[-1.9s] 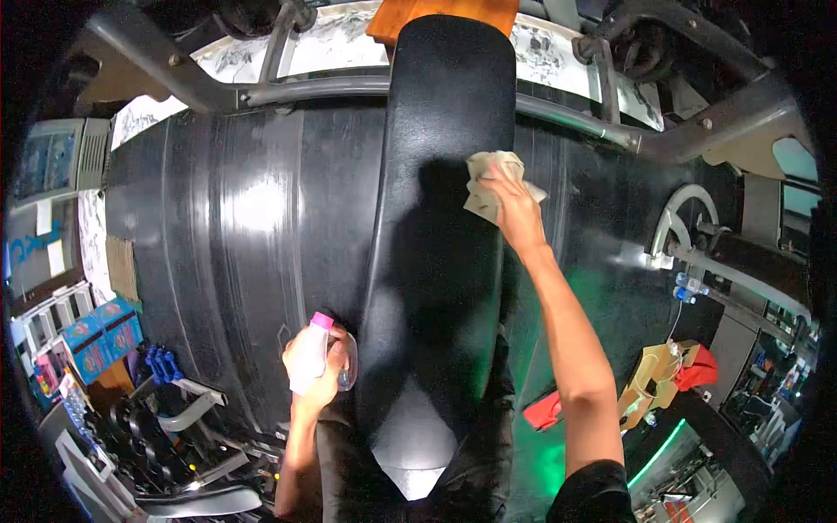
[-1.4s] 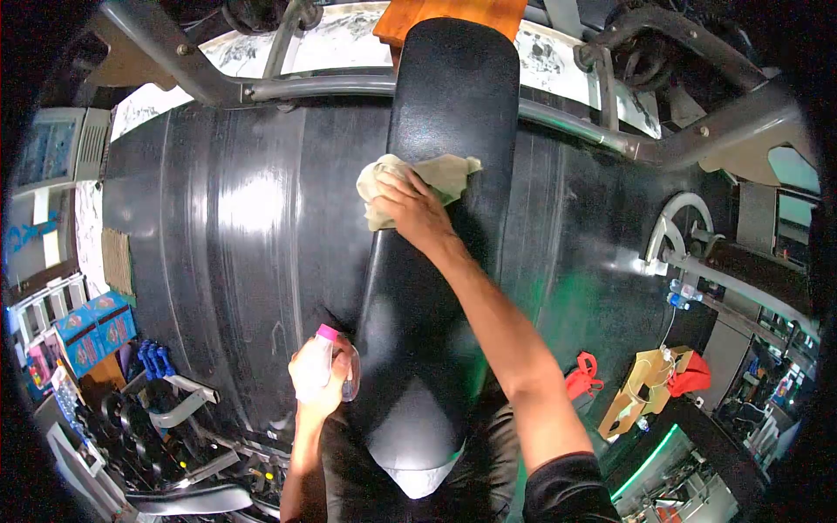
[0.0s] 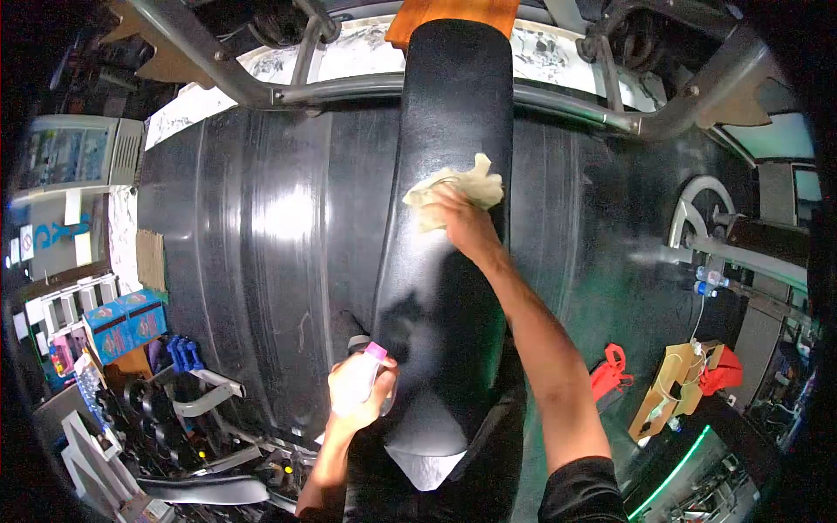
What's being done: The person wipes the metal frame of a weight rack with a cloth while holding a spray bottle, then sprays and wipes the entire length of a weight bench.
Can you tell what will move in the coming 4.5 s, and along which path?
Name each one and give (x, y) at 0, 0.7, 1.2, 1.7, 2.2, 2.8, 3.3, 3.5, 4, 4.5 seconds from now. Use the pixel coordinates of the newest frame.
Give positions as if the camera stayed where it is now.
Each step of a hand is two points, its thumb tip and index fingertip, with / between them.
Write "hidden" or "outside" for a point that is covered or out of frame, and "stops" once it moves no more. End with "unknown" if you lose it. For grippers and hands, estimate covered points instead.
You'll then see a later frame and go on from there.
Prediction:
beige cleaning cloth: (456, 190) (620, 236) (636, 287) (643, 323) (663, 287) (515, 140) (477, 211) (475, 193) (483, 188) (463, 176)
clear spray bottle with pink nozzle: (369, 378) (430, 494) outside outside (540, 501) (528, 353) (524, 386) (522, 388) (533, 405) (533, 422)
left hand: (389, 373)/(391, 364) (456, 483)/(446, 466) (492, 517)/(486, 507) (473, 515)/(459, 503) (537, 493)/(534, 484) (528, 337)/(527, 331) (530, 369)/(524, 367) (528, 372)/(523, 369) (543, 391)/(537, 388) (544, 408)/(537, 404)
right hand: (440, 217)/(422, 206) (641, 239)/(610, 221) (654, 285)/(633, 265) (675, 303)/(639, 290) (689, 274)/(649, 251) (514, 133)/(509, 129) (506, 210)/(476, 209) (502, 216)/(476, 199) (510, 216)/(489, 193) (483, 204)/(463, 181)

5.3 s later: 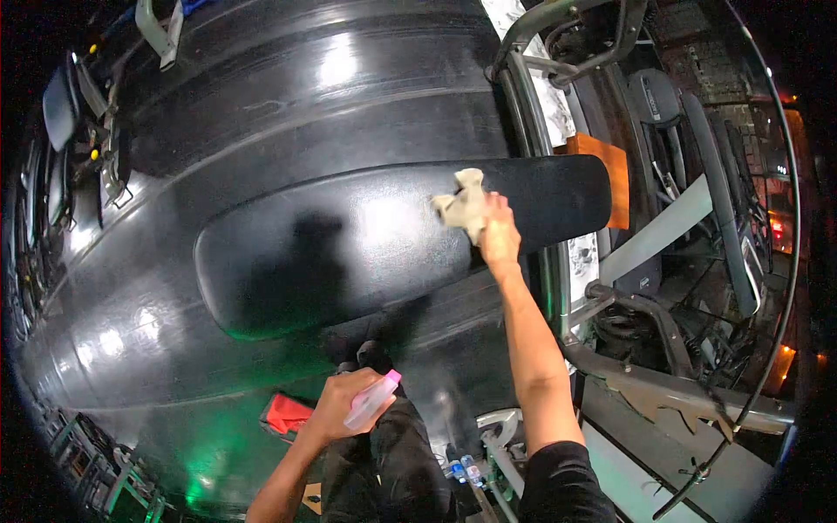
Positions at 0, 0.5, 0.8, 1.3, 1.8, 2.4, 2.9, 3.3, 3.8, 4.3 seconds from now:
beige cleaning cloth: (466, 205) (474, 211) (465, 216) (487, 221) (485, 182) (435, 177) (418, 170) (452, 160) (392, 160) (373, 192)
clear spray bottle with pink nozzle: (371, 400) (393, 390) (377, 366) (287, 320) (292, 317) (289, 287) (299, 284) (282, 285) (280, 291) (289, 300)
left hand: (392, 398)/(388, 386) (415, 390)/(415, 378) (396, 372)/(397, 360) (308, 329)/(313, 321) (309, 329)/(314, 320) (313, 297)/(317, 290) (324, 294)/(327, 286) (307, 296)/(310, 288) (307, 299)/(311, 290) (315, 309)/(320, 301)
right hand: (483, 228)/(483, 200) (495, 223)/(498, 200) (481, 212)/(511, 190) (487, 220)/(502, 205) (471, 194)/(481, 180) (440, 183)/(440, 163) (410, 171)/(411, 155) (442, 163)/(442, 155) (393, 165)/(393, 164) (368, 209)/(366, 184)

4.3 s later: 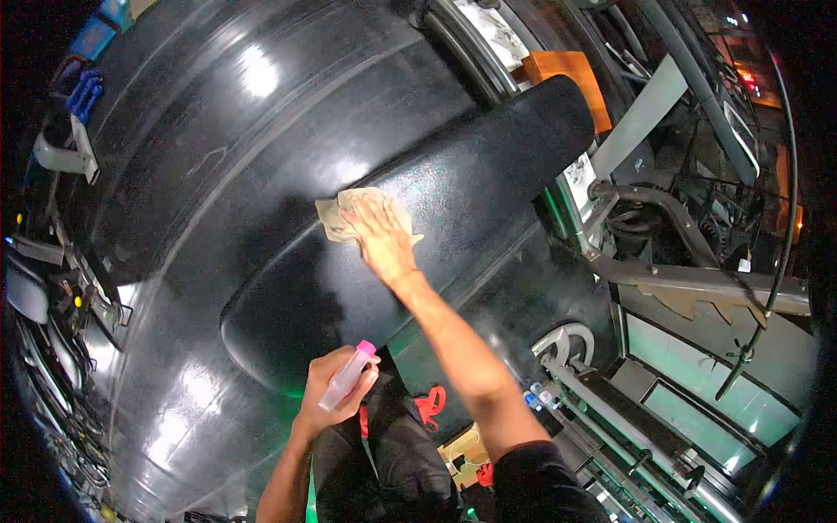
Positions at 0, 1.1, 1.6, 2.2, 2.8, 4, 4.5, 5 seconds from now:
beige cleaning cloth: (361, 216) (427, 269) (438, 285) (508, 211) (513, 232) (432, 282) (461, 276) (382, 293)
clear spray bottle with pink nozzle: (347, 377) (364, 396) (360, 396) (362, 393) (349, 396) (327, 404) (315, 436) (263, 454)
left hand: (372, 372)/(373, 363) (393, 395)/(392, 385) (387, 396)/(387, 386) (388, 392)/(387, 383) (377, 393)/(377, 384) (358, 401)/(356, 389) (341, 433)/(340, 423) (286, 452)/(287, 445)
right hand: (364, 234)/(351, 211) (441, 282)/(427, 264) (441, 303)/(448, 281) (497, 225)/(509, 218) (523, 227)/(527, 220) (427, 307)/(432, 288) (461, 280)/(460, 272) (380, 305)/(382, 290)

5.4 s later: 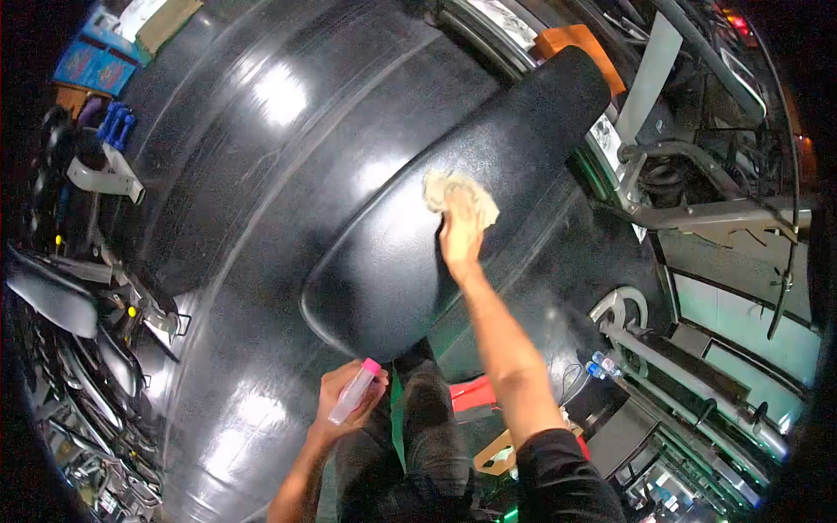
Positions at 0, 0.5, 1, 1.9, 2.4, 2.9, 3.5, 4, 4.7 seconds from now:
beige cleaning cloth: (459, 197) (472, 172) (413, 223) (389, 182) (371, 194) (319, 266) (365, 351) (440, 324) (534, 251)
clear spray bottle with pink nozzle: (354, 392) (352, 366) (369, 366) (320, 367) (316, 377) (286, 423) (288, 454) (331, 467) (346, 445)
left hand: (384, 389)/(381, 380) (383, 361)/(379, 353) (398, 358)/(394, 348) (350, 355)/(347, 344) (344, 364)/(340, 354) (305, 409)/(304, 401) (301, 442)/(300, 433) (347, 458)/(345, 450) (367, 435)/(363, 427)
right hand: (453, 210)/(454, 193) (475, 167)/(473, 162) (423, 230)/(416, 223) (371, 193)/(376, 191) (358, 206)/(363, 206) (299, 288)/(306, 284) (376, 367)/(371, 353) (454, 336)/(451, 329) (539, 232)/(538, 228)

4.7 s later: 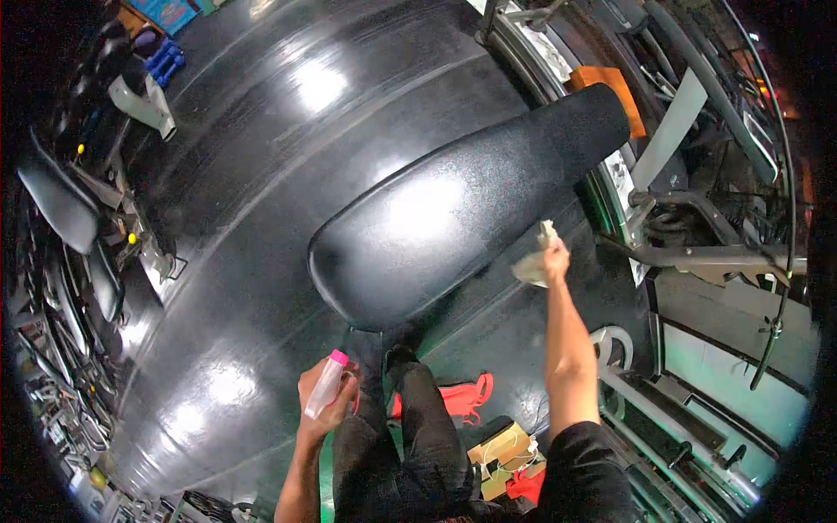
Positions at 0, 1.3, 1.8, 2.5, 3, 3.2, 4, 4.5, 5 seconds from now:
beige cleaning cloth: (538, 258) (468, 149) (328, 229) (340, 225) (420, 193) (452, 176) (456, 185) (341, 294) (414, 237)
clear spray bottle with pink nozzle: (328, 384) (291, 368) (269, 349) (283, 359) (305, 374) (311, 383) (314, 397) (299, 400) (296, 406)
left hand: (353, 377)/(351, 368) (319, 363)/(317, 353) (293, 340)/(295, 330) (310, 350)/(311, 343) (331, 363)/(333, 353) (335, 369)/(336, 362) (335, 387)/(336, 377) (319, 388)/(319, 378) (318, 400)/(319, 390)
right hand: (545, 239)/(545, 237) (458, 159)/(469, 150) (324, 238)/(322, 231) (338, 240)/(336, 223) (429, 209)/(416, 191) (445, 197)/(444, 176) (455, 209)/(453, 190) (350, 309)/(337, 297) (405, 252)/(407, 232)

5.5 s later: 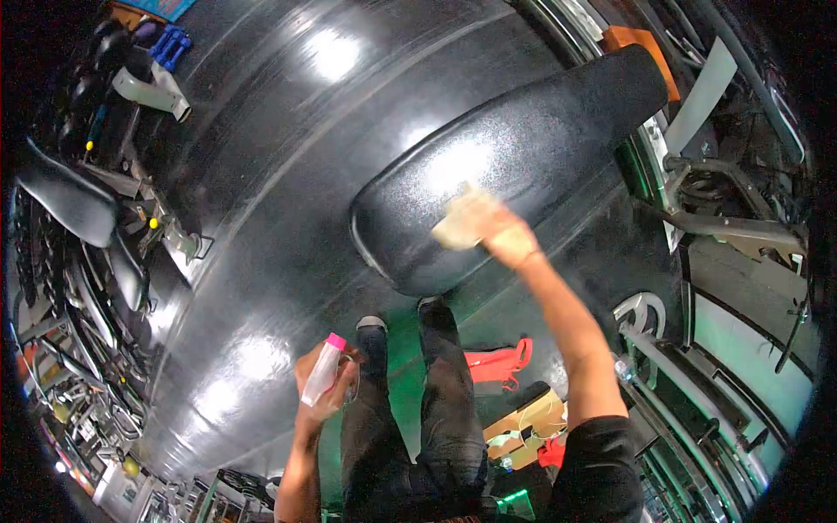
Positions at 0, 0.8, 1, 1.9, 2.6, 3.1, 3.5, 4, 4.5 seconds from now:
beige cleaning cloth: (466, 220) (428, 298) (537, 192) (495, 226) (555, 194) (415, 300) (417, 234) (454, 258) (420, 309)
clear spray bottle with pink nozzle: (324, 370) (331, 361) (346, 365) (354, 365) (364, 376) (361, 386) (310, 398) (286, 412) (282, 445)
left hand: (352, 361)/(350, 352) (359, 355)/(357, 345) (370, 361)/(368, 351) (380, 361)/(381, 351) (388, 369)/(388, 358) (390, 379)/(389, 371) (333, 390)/(333, 384) (310, 410)/(310, 402) (308, 453)/(308, 442)
right hand: (481, 231)/(469, 213) (445, 310)/(428, 298) (546, 210)/(538, 194) (483, 255)/(481, 235) (545, 211)/(554, 203) (437, 300)/(431, 288) (421, 256)/(418, 236) (443, 290)/(442, 266) (445, 310)/(444, 304)

